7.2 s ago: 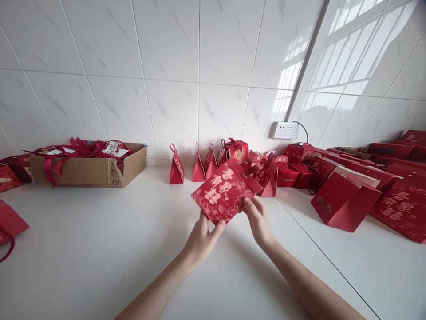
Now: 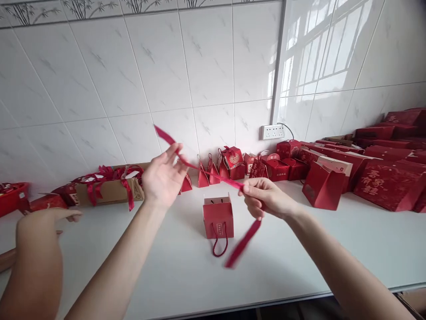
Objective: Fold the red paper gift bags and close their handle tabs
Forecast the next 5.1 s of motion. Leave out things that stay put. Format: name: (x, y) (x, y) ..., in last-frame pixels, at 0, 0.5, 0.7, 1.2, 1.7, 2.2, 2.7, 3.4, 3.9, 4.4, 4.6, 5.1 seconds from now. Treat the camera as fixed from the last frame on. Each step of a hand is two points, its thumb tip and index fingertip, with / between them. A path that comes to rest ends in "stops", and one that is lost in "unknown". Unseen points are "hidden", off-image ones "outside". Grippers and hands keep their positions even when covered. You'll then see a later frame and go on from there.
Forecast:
red gift box with rope handles: (218, 219) (219, 214) (220, 214) (221, 216) (219, 218) (214, 207) (221, 204) (217, 208) (218, 217) stops
red satin ribbon: (226, 180) (218, 244) (217, 238) (221, 237) (221, 253) (220, 252) (221, 249) (220, 234) (221, 245) (218, 250) stops
left hand: (165, 148)/(172, 146) (203, 202)/(203, 195) (210, 219)/(205, 196) (213, 220)/(208, 197) (198, 200)/(202, 195) (215, 205)/(209, 199) (203, 208)/(204, 195) (194, 213)/(198, 196) (199, 207)/(208, 200) (199, 209)/(210, 202) (199, 210)/(210, 203) (198, 207)/(208, 215)
right hand: (244, 186)/(245, 199) (222, 215)/(220, 195) (225, 226)/(224, 200) (230, 221)/(221, 201) (225, 226)/(224, 193) (222, 215)/(225, 213) (242, 203)/(235, 192) (244, 209)/(237, 193) (228, 207)/(228, 217) (233, 217)/(228, 227) (230, 218)/(227, 221) (232, 217)/(232, 224)

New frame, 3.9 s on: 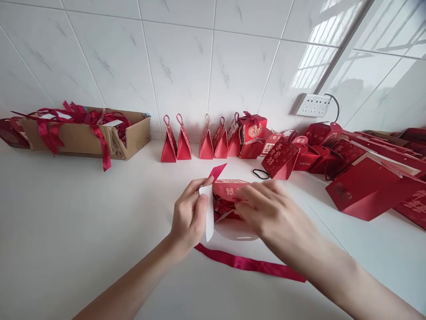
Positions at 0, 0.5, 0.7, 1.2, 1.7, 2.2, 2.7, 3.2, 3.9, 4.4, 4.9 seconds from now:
red gift box with rope handles: (230, 212) (226, 214) (229, 218) (230, 217) (228, 217) (228, 214) (227, 213) (228, 212) (233, 219) (232, 221) (231, 223)
red satin ribbon: (233, 260) (227, 267) (228, 269) (229, 270) (229, 268) (234, 267) (224, 263) (231, 266) (231, 267) (232, 267) (228, 267)
long red snack packet with gold circles: hidden hidden hidden hidden (230, 200) (230, 240) (254, 274) (252, 221) (307, 216) (247, 216) hidden
left hand: (203, 192)/(217, 182) (202, 195)/(220, 187) (202, 196)/(219, 187) (202, 192)/(213, 205) (199, 188)/(212, 200) (198, 189)/(211, 198) (198, 189)/(211, 184) (197, 188)/(211, 187) (200, 193)/(216, 186) (199, 193)/(206, 209) (202, 196)/(215, 203)
right hand: (249, 202)/(245, 214) (250, 214)/(245, 232) (242, 211)/(244, 221) (248, 213)/(254, 231) (244, 188)/(243, 192) (236, 207)/(249, 212) (233, 218)/(265, 223) (256, 161)/(281, 193) (310, 185)/(310, 206) (258, 202)/(266, 213) (233, 221)/(234, 227)

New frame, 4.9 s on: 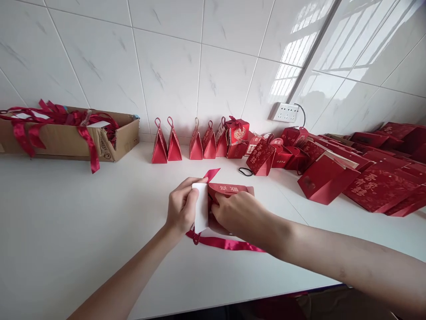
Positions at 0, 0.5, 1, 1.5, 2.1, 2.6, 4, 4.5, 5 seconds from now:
red gift box with rope handles: (222, 209) (218, 198) (215, 195) (220, 200) (221, 202) (229, 210) (226, 232) (231, 236) (232, 233)
red satin ribbon: (221, 244) (223, 244) (220, 244) (223, 245) (222, 244) (225, 245) (211, 270) (195, 256) (203, 268)
long red snack packet with gold circles: hidden hidden hidden (280, 211) (282, 200) hidden hidden hidden hidden
small red snack packet with white lettering: hidden hidden hidden (229, 180) (259, 165) (240, 226) hidden hidden hidden
left hand: (198, 188)/(208, 194) (191, 183)/(203, 188) (190, 183)/(202, 176) (191, 183)/(203, 190) (193, 180)/(201, 180) (201, 190)/(214, 191) (219, 207)/(218, 210) (233, 227)/(228, 187) (201, 203)/(220, 179)
right hand: (224, 209)/(225, 215) (237, 205)/(234, 215) (219, 202)/(215, 201) (238, 179)/(258, 196) (257, 170)/(244, 163) (261, 238)/(245, 241) (234, 211)/(225, 189) (237, 221)/(245, 186) (272, 233)/(250, 215)

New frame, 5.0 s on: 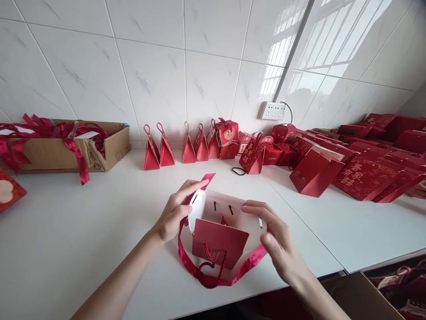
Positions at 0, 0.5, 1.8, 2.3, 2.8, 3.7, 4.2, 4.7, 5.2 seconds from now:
red gift box with rope handles: (221, 234) (216, 228) (210, 213) stops
red satin ribbon: (194, 271) (195, 265) (204, 248) (209, 246) (209, 247) (209, 249) (206, 249) (210, 249) (216, 247)
left hand: (191, 207)/(209, 181) (195, 195)/(203, 182) (189, 184)/(188, 183) (188, 188)/(184, 191) (188, 187)/(184, 189) (199, 190)/(197, 185) (199, 191)/(202, 186) (208, 176)/(211, 176) (198, 172)/(200, 185)
right hand: (257, 230)/(240, 214) (233, 223)/(235, 217) (213, 209)/(207, 187) (214, 207)/(205, 188) (214, 207)/(205, 189) (215, 193)/(206, 188) (206, 186)/(210, 199) (229, 172)/(222, 181) (221, 196)/(217, 175)

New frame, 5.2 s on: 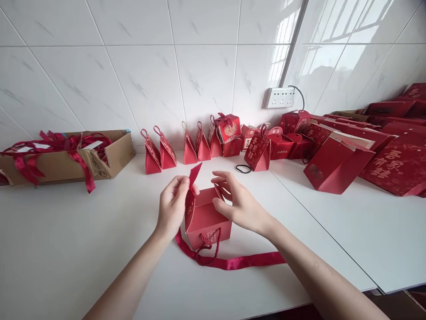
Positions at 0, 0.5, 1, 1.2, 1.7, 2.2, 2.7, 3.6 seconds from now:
red satin ribbon: (208, 261) (209, 261) (208, 262) (208, 262) (206, 262) (201, 267) (177, 232) (194, 208)
left hand: (188, 177)/(192, 191) (207, 186)/(203, 200) (209, 188)/(204, 200) (209, 188)/(206, 200) (207, 186)/(207, 191) (188, 223)/(190, 228) (177, 222)/(171, 241) (129, 218)/(114, 225)
right hand: (216, 202)/(211, 178) (233, 200)/(215, 173) (228, 200)/(213, 174) (222, 181)/(215, 174) (224, 178)/(229, 190) (246, 151)/(246, 165) (264, 128)/(265, 145) (340, 104)/(351, 114)

